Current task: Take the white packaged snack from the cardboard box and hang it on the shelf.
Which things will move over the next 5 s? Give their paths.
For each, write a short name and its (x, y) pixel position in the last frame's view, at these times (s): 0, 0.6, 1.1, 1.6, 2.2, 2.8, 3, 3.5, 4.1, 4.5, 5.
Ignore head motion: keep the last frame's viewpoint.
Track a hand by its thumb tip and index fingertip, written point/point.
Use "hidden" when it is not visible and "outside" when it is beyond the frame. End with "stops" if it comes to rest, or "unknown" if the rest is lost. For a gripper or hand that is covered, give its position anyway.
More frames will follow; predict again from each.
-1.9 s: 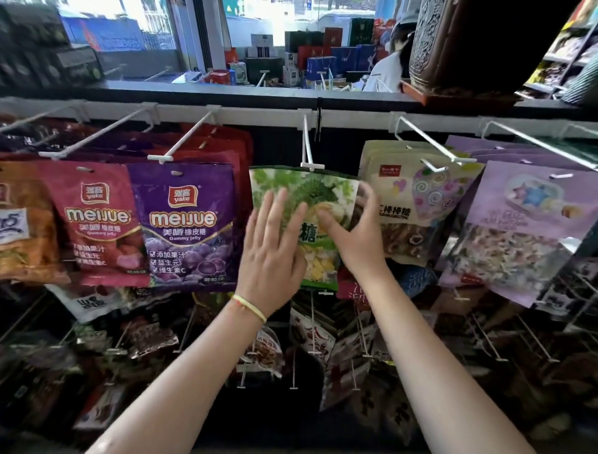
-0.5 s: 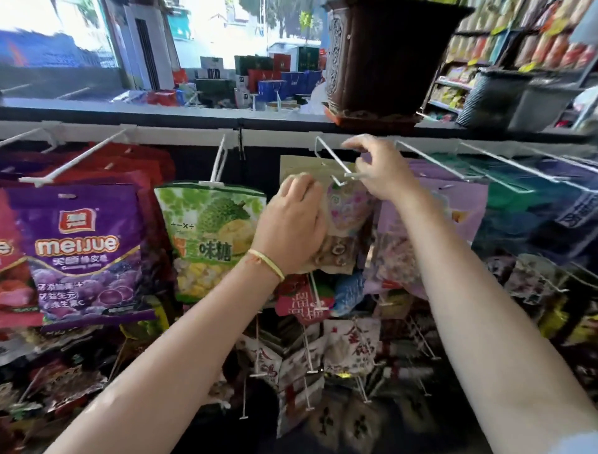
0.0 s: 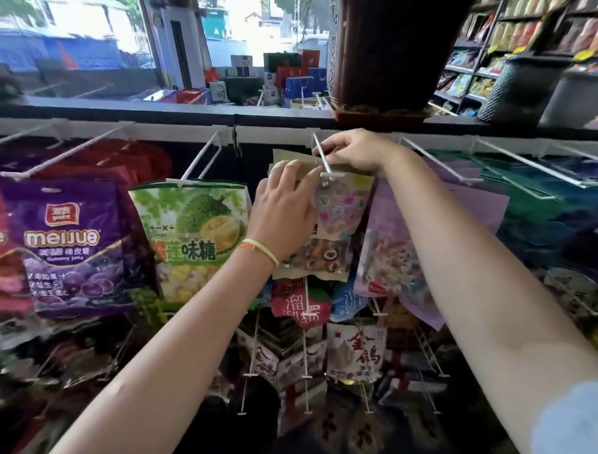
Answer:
cream lollipop bag: (320, 221) (319, 235) (315, 238) stops
pink star candy bag: (416, 251) (416, 251) (416, 251) (416, 251) (429, 245) (435, 244) (434, 243) (425, 241) (428, 244) (436, 251) (433, 251)
left hand: (309, 201)/(315, 176) (315, 216)/(313, 189) (327, 248)/(326, 214) (302, 275)/(296, 229) (379, 258)/(382, 226) (436, 232)/(418, 189) (440, 230)/(436, 186) (445, 228)/(440, 184) (449, 229)/(441, 185) (447, 230)/(445, 186) (452, 267)/(447, 221)
right hand: (324, 161)/(313, 155) (332, 166)/(315, 175) (363, 137)/(339, 137) (339, 240)/(354, 229) (469, 235)/(484, 219) (453, 187)/(479, 150) (457, 158)/(440, 150) (430, 133)/(409, 158) (432, 130)/(413, 169) (440, 143)/(426, 178) (475, 154)/(459, 159)

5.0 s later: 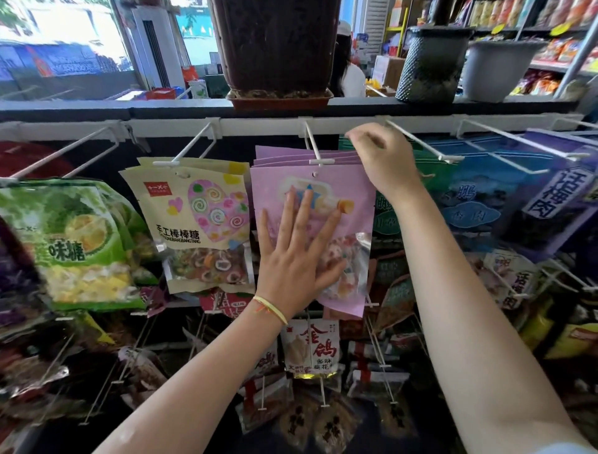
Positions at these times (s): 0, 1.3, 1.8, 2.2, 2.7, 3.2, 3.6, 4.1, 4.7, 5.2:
pink star candy bag: (313, 239) (314, 233) (312, 232) (312, 233) (310, 233) (271, 251) (271, 251) (271, 251) hidden hidden
purple grape gummy bag: outside outside outside outside outside outside outside (6, 242) outside outside
left hand: (342, 255)/(332, 207) (286, 305)/(283, 300) (269, 293)/(253, 296) (322, 265)/(316, 225) (295, 285)/(300, 254) outside/(7, 408) outside outside outside outside
right hand: (354, 133)/(344, 140) (344, 299)/(344, 290) (344, 299)/(346, 288) (351, 234)/(346, 243) (363, 253)/(361, 260) (42, 383)/(41, 394) outside outside/(16, 303) outside outside

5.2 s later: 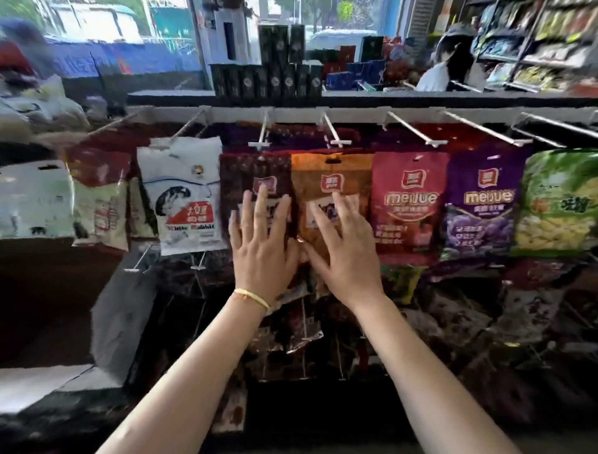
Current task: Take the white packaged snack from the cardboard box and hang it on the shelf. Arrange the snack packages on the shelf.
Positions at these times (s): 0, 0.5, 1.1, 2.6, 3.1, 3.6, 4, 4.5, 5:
open cardboard box: (51, 314) (51, 314) (51, 314) (51, 314) (37, 308) (73, 320) (59, 326) outside outside
left hand: (291, 239)/(281, 200) (249, 257)/(230, 259) (249, 249)/(256, 257) (156, 269)/(165, 266) outside/(13, 353) outside/(9, 365) outside outside outside
right hand: (310, 242)/(319, 202) (294, 243)/(302, 208) (300, 246)/(304, 211) (203, 267)/(205, 292) outside outside/(39, 370) outside outside outside

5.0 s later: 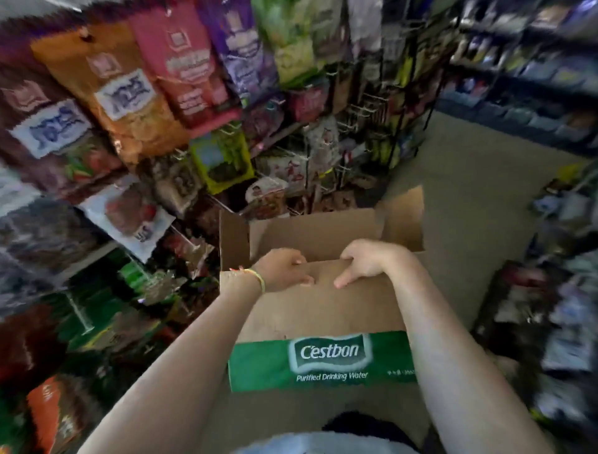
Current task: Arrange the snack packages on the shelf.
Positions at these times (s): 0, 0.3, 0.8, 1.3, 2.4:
open cardboard box: (322, 281) (388, 243) (444, 172) (466, 143) (441, 153)
left hand: (315, 280)/(302, 274) (407, 226)/(397, 221) (453, 158)/(444, 160) (474, 126)/(474, 129) (474, 119)/(473, 122)
right hand: (331, 283)/(339, 267) (423, 234)/(425, 229) (468, 165)/(466, 162) (504, 136)/(500, 134) (493, 115)/(481, 118)

